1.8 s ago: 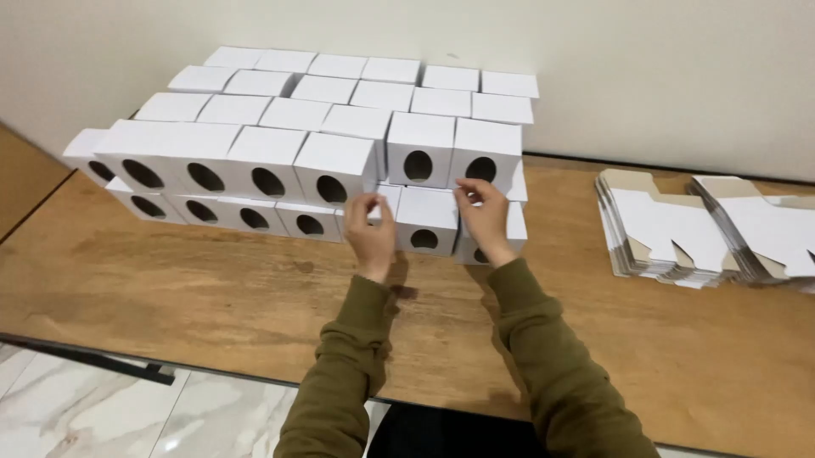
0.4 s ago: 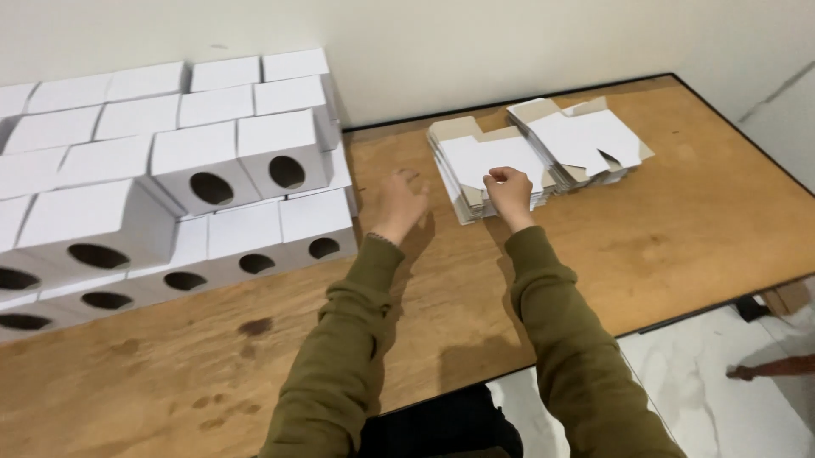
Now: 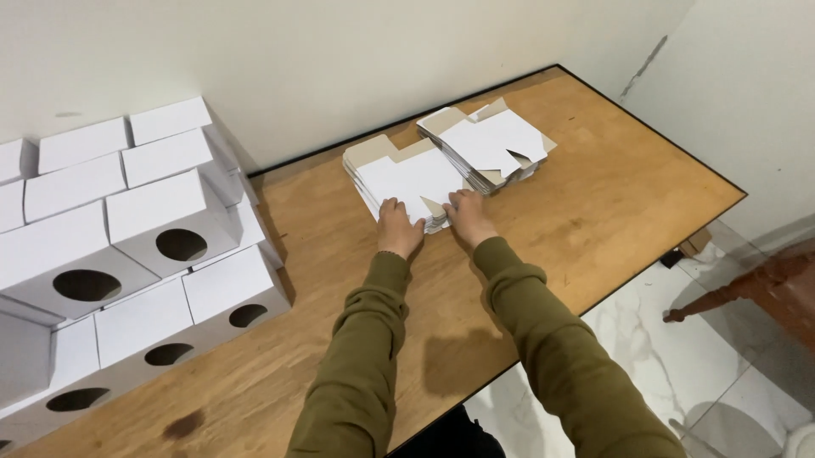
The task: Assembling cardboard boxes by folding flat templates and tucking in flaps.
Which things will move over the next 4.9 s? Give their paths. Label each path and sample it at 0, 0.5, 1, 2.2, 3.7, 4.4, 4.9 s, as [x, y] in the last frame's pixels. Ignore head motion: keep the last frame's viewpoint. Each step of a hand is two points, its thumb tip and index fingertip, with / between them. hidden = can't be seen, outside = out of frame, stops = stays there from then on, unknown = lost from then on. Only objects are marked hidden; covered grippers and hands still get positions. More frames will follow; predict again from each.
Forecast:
white cardboard box template with oval window: [410, 181] [404, 178] [394, 166] [197, 257] [182, 264] [210, 262] [207, 259]
left hand: [421, 219]/[400, 204] [407, 221]/[392, 208] [383, 207]/[345, 186] [161, 352]/[184, 325] [193, 352]/[208, 330] [194, 329]/[199, 324] [179, 328]/[189, 323]
right hand: [445, 206]/[450, 199] [431, 206]/[441, 199] [428, 196]/[438, 194] [299, 271]/[268, 264] [266, 305]/[240, 287] [258, 291]/[255, 305] [260, 284]/[252, 300]

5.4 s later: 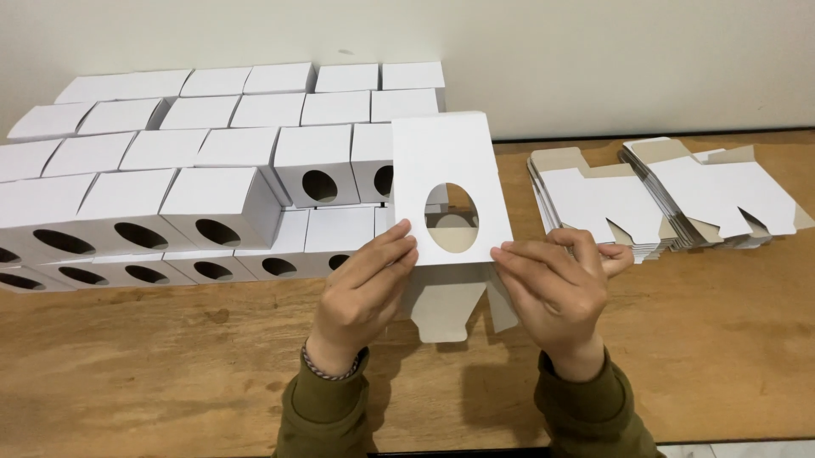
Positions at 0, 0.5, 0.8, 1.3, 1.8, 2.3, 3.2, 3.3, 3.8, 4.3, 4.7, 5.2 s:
white cardboard box template with oval window: [450, 210] [424, 206] [421, 201] [446, 230] [453, 237] [452, 230] [439, 234] [435, 236] [464, 249] [475, 265] [478, 266] [456, 264]
left hand: [415, 255]/[423, 254] [404, 255]/[407, 261] [388, 254]/[397, 262] [445, 265]/[419, 241] [429, 255]/[405, 220] [413, 251]/[397, 213] [433, 304]/[419, 221] [449, 315]/[436, 231] [436, 340]/[444, 251] [469, 316]/[464, 291] [459, 301]/[456, 287] [435, 294]/[439, 296]
right hand: [499, 247]/[496, 263] [482, 266]/[494, 238] [475, 274]/[495, 219] [514, 251]/[497, 233] [510, 260]/[510, 241] [495, 276]/[511, 265] [498, 261]/[475, 255] [477, 268]/[481, 266] [495, 276]/[491, 274] [470, 296]/[473, 283] [461, 296]/[467, 283] [459, 293]/[453, 296]

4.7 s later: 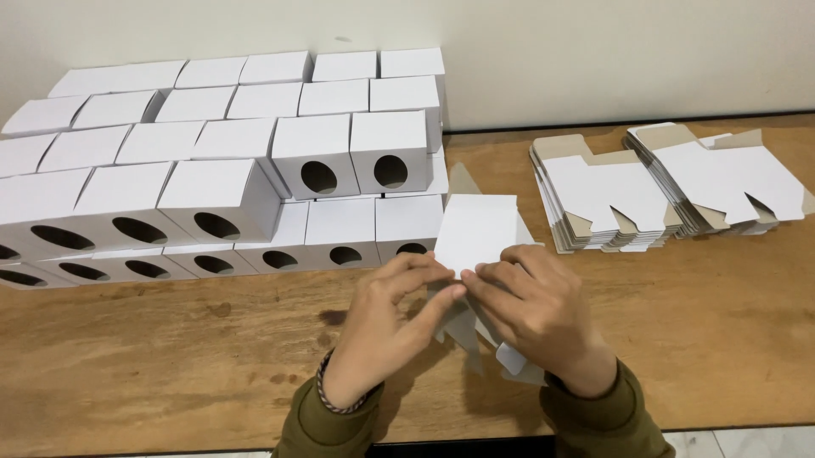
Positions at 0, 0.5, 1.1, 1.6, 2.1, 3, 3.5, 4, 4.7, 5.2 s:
white cardboard box template with oval window: [479, 254] [457, 253] [447, 243] [444, 236] [463, 224] [463, 230] [460, 229] [455, 228] [441, 221] [434, 228]
left hand: [460, 290]/[457, 276] [436, 284]/[440, 286] [434, 273]/[439, 271] [427, 269]/[430, 267] [418, 261]/[406, 258] [402, 285]/[419, 254] [418, 311]/[425, 307] [435, 285]/[438, 261] [416, 254]/[422, 257] [399, 261]/[404, 267]
right hand: [462, 285]/[468, 272] [460, 283]/[454, 286] [480, 259]/[474, 263] [481, 273]/[471, 256] [534, 243]/[536, 220] [542, 246]/[510, 254] [496, 266]/[505, 225] [480, 258]/[473, 257] [482, 241]/[476, 235] [485, 245]/[477, 247]

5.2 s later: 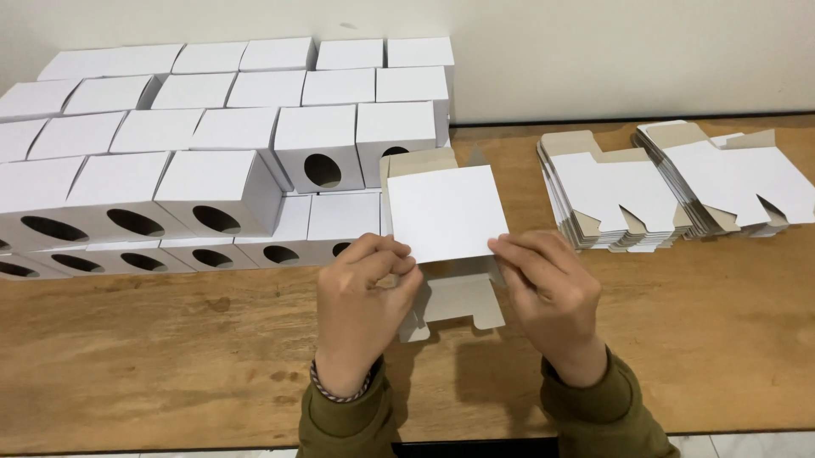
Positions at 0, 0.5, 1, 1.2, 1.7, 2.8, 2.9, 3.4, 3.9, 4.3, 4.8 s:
white cardboard box template with oval window: [446, 229] [447, 229] [465, 244] [473, 245] [476, 261] [483, 250] [481, 245] [514, 229] [482, 231] [469, 227] [462, 229]
left hand: [409, 263]/[415, 270] [396, 264]/[404, 268] [443, 291]/[443, 222] [454, 288]/[483, 223] [426, 319]/[497, 259] [496, 336]/[495, 337] [503, 342]/[496, 340] [499, 310]/[471, 320] [481, 290]/[468, 314] [466, 271]/[457, 281] [451, 267]/[449, 274]
right hand: [498, 247]/[491, 249] [502, 262]/[540, 213] [509, 259]/[501, 246] [529, 264]/[518, 244] [534, 273]/[515, 268] [512, 301]/[547, 257] [516, 303]/[534, 263] [506, 290]/[511, 285] [495, 289]/[484, 289] [514, 274]/[507, 290] [497, 284]/[503, 276]

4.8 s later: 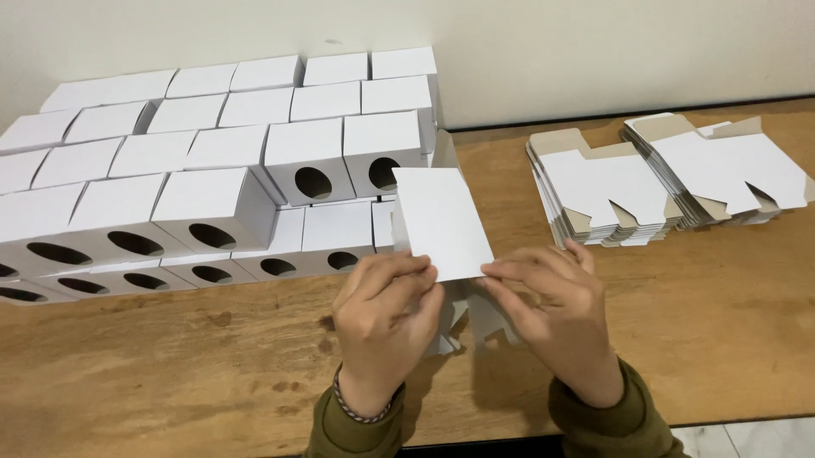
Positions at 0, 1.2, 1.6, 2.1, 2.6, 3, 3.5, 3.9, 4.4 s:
white cardboard box template with oval window: [443, 232] [478, 222] [466, 223] [461, 217] [455, 211] [436, 212] [445, 219] [465, 223] [464, 220]
left hand: [433, 269]/[431, 276] [429, 284]/[432, 251] [398, 281]/[407, 270] [398, 269]/[433, 255] [421, 283]/[425, 276] [469, 285]/[442, 238] [439, 246]/[412, 212] [462, 251]/[416, 211] [452, 248]/[413, 206]
right hand: [481, 284]/[485, 275] [517, 292]/[526, 257] [551, 277]/[513, 262] [536, 278]/[497, 244] [513, 245]/[509, 223] [492, 262]/[479, 251] [529, 258]/[526, 235] [518, 268]/[507, 268] [507, 270]/[500, 272]

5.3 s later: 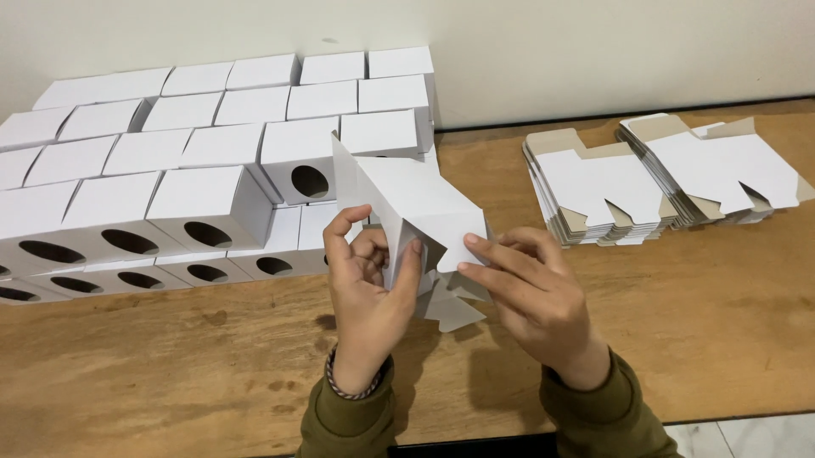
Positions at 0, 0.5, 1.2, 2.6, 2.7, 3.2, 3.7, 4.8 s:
white cardboard box template with oval window: [414, 223] [413, 222] [414, 229] [438, 224] [441, 229] [409, 221] [417, 211] [434, 218]
left hand: [415, 244]/[370, 210] [432, 252]/[395, 211] [424, 249]/[385, 207] [417, 242]/[379, 195] [434, 258]/[387, 189] [395, 251]/[342, 195] [419, 238]/[353, 182] [449, 256]/[392, 191]
right hand: [487, 270]/[465, 262] [492, 268]/[459, 257] [495, 269]/[457, 254] [527, 235]/[523, 210] [531, 232]/[529, 210] [505, 244]/[484, 250] [479, 266]/[482, 258] [473, 235]/[494, 231]

